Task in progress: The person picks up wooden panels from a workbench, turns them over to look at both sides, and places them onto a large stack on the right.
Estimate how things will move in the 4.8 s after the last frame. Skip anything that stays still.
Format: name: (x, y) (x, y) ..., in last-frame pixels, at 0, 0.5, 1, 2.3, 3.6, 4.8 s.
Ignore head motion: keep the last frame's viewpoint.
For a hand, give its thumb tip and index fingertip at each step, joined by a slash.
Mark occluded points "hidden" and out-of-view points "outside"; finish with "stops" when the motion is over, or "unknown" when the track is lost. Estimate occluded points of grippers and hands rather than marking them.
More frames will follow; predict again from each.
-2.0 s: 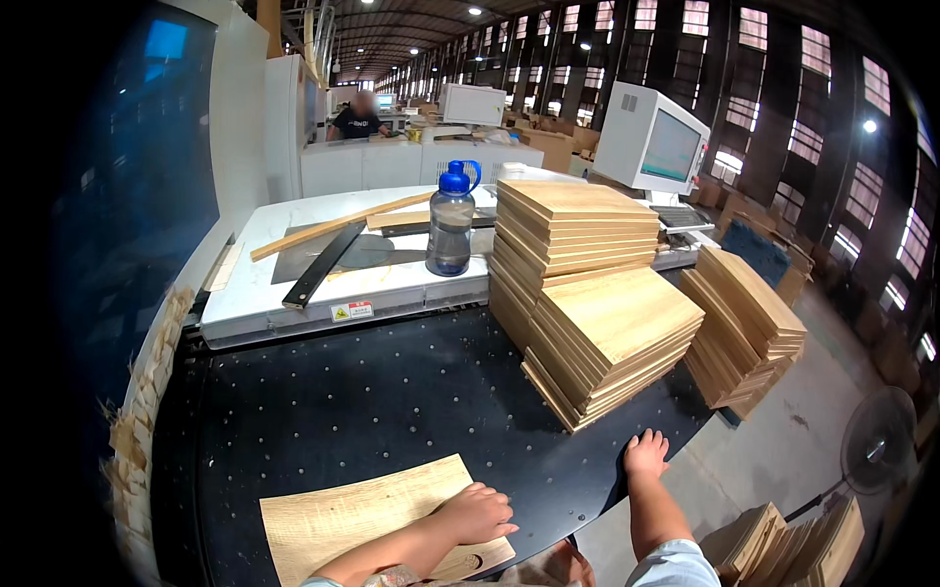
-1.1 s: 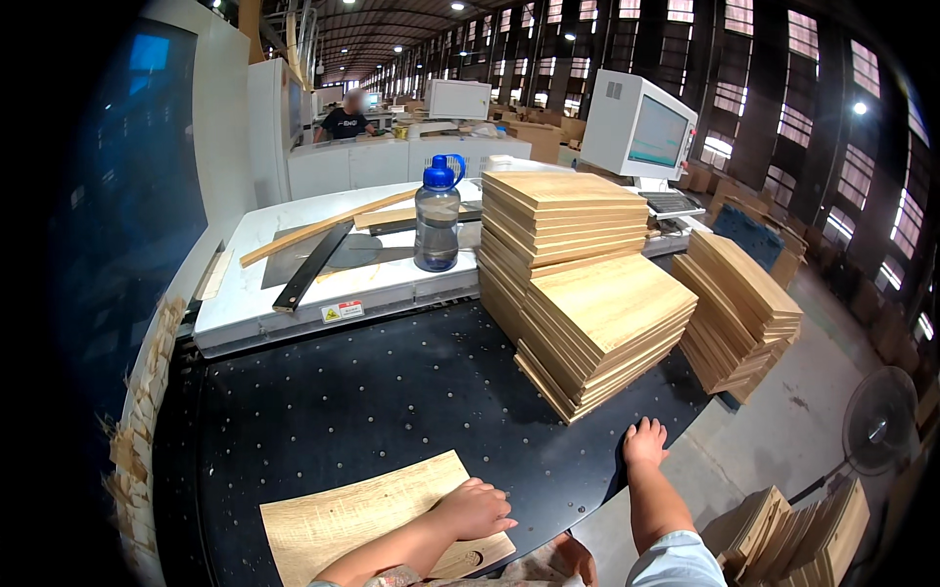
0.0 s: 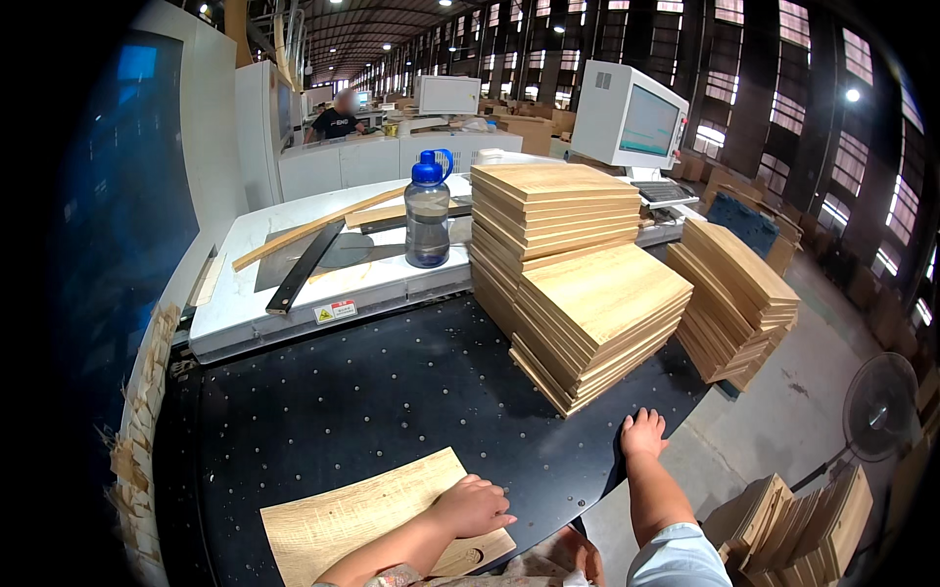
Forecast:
left hand: (514, 519)/(494, 517) (515, 520)/(496, 518) (503, 520)/(486, 516) (493, 517)/(475, 512) (515, 507)/(501, 507) (311, 423)/(314, 418)

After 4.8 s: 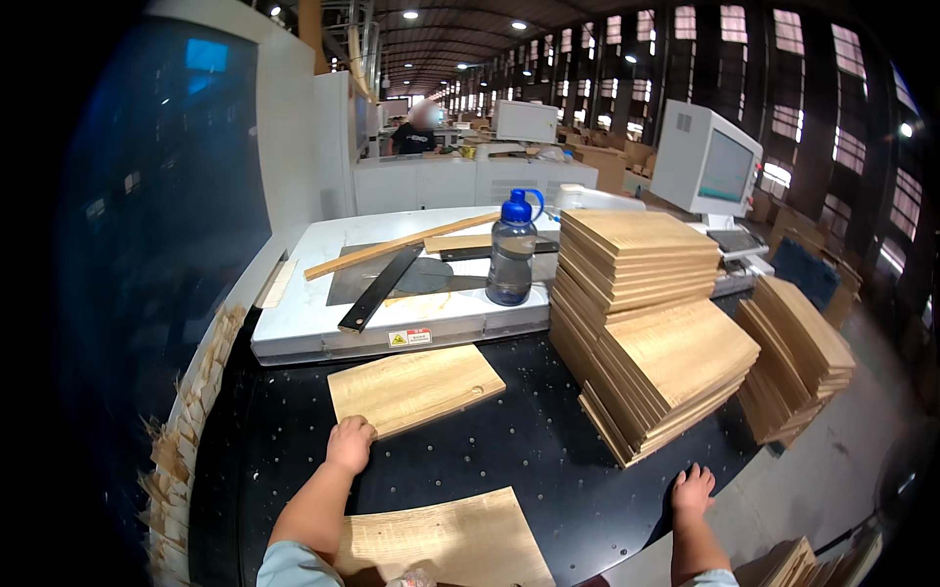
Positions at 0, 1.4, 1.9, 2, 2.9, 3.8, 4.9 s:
wooden panel with round hinge holes: (416, 387) (407, 548) (418, 559) (421, 558) outside stops
plain wooden panel: (681, 348) (681, 348) (681, 348) (681, 348) (687, 351) (680, 433) (420, 491)
left hand: (369, 440)/(373, 436) (326, 557)/(300, 524) (343, 585)/(314, 546) (345, 583)/(315, 544) outside/(405, 576) (416, 578)/(406, 537) (319, 527)/(326, 502)
right hand: (682, 476)/(697, 465) (502, 531)/(512, 497) (531, 538)/(532, 513) (550, 527)/(557, 499) (692, 405)/(723, 382) (708, 479)/(698, 449) (506, 510)/(487, 490)

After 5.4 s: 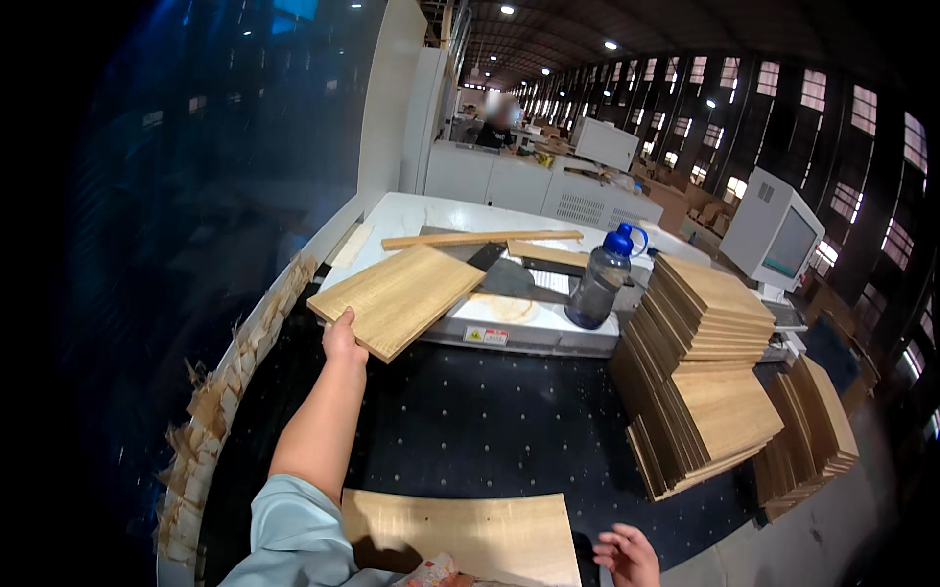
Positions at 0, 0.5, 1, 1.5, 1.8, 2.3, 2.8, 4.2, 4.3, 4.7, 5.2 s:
plain wooden panel: (398, 298) (394, 292) (440, 398) (494, 500) (488, 502) (484, 501) (489, 481) (480, 493) (481, 495) (479, 482) (449, 445)
left hand: (351, 310)/(345, 307) (352, 305)/(348, 306) (341, 402)/(351, 385) (361, 493)/(374, 459) (331, 488)/(352, 459) (332, 452)/(378, 451) (361, 435)/(371, 415) (339, 484)/(355, 475) (344, 493)/(359, 486) (346, 507)/(348, 487) (327, 451)/(337, 437)
right hand: (625, 540)/(618, 527) (596, 552)/(593, 541) (618, 505)/(611, 497) (606, 521)/(602, 497) (597, 531)/(595, 502) (625, 513)/(612, 491) (658, 515)/(653, 458) (578, 508)/(575, 488) (580, 506)/(577, 485) (598, 478)/(581, 475) (570, 435)/(550, 444)

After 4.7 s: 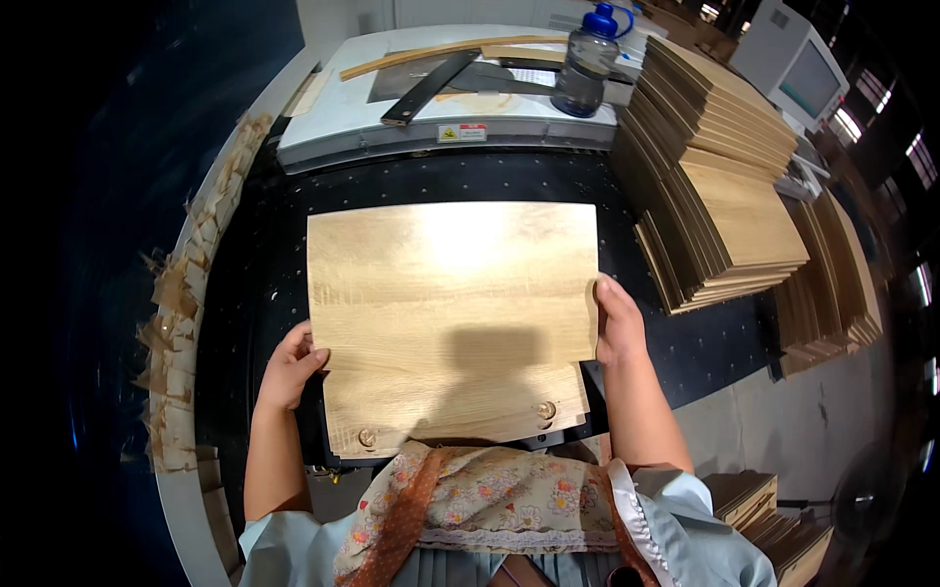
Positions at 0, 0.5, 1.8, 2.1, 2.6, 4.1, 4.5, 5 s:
plain wooden panel: (454, 285) (425, 252) (372, 224) (345, 209) (326, 197) (329, 197) (332, 194) (367, 178)
left hand: (326, 347)/(328, 325) (307, 294)/(317, 276) (438, 273)/(456, 239) (406, 231)/(416, 218) (363, 215)/(367, 215) (343, 207)/(340, 202) (323, 203)/(328, 196) (417, 200)/(419, 193)
right hand: (601, 279)/(581, 275) (566, 230)/(544, 240) (627, 365)/(638, 343) (628, 369)/(638, 348) (630, 369)/(641, 346) (629, 371)/(639, 351) (621, 368)/(632, 349) (610, 362)/(622, 344)

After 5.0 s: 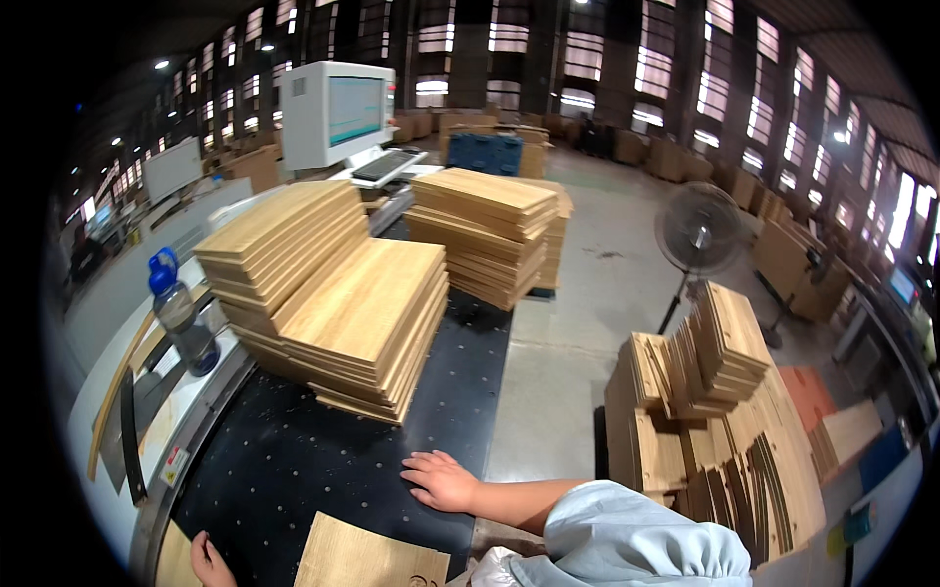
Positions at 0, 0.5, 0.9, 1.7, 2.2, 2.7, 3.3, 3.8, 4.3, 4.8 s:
left hand: (208, 543)/(204, 536) (224, 533)/(218, 523) (388, 539)/(382, 519) (409, 526)/(395, 531) (414, 543)/(409, 541) stops
right hand: (416, 493)/(405, 474) (408, 494)/(395, 475) (408, 497)/(396, 478) (474, 382)/(502, 369) (476, 369)/(500, 359) (478, 366)/(502, 355) stops

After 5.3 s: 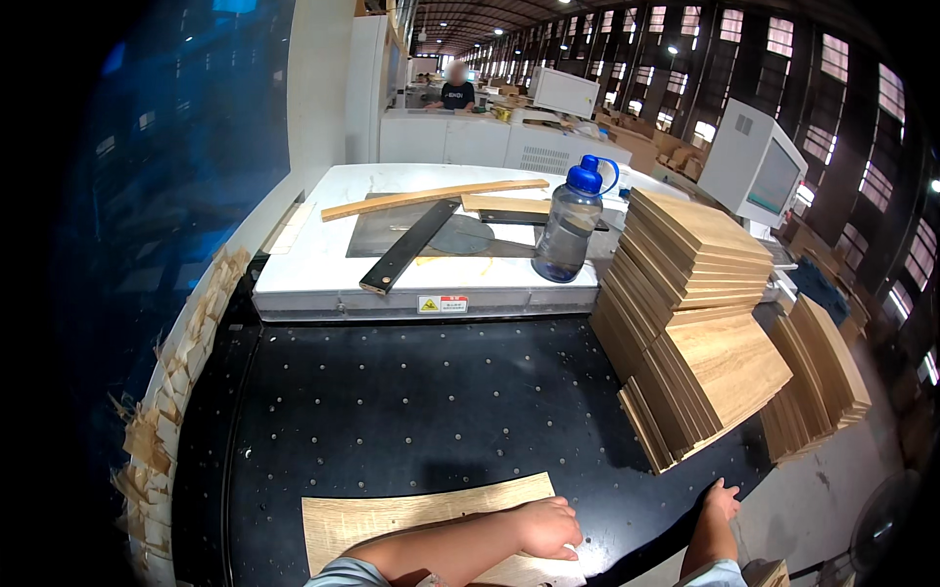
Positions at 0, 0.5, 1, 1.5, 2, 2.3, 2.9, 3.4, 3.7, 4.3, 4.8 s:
left hand: (574, 558)/(565, 548) (568, 558)/(563, 547) (563, 557)/(561, 549) (565, 557)/(559, 547) (563, 554)/(554, 545) (566, 557)/(562, 548) (573, 555)/(570, 545) (440, 319)/(413, 288) (395, 300)/(362, 273) (374, 258)/(367, 271) (343, 289)/(327, 267)

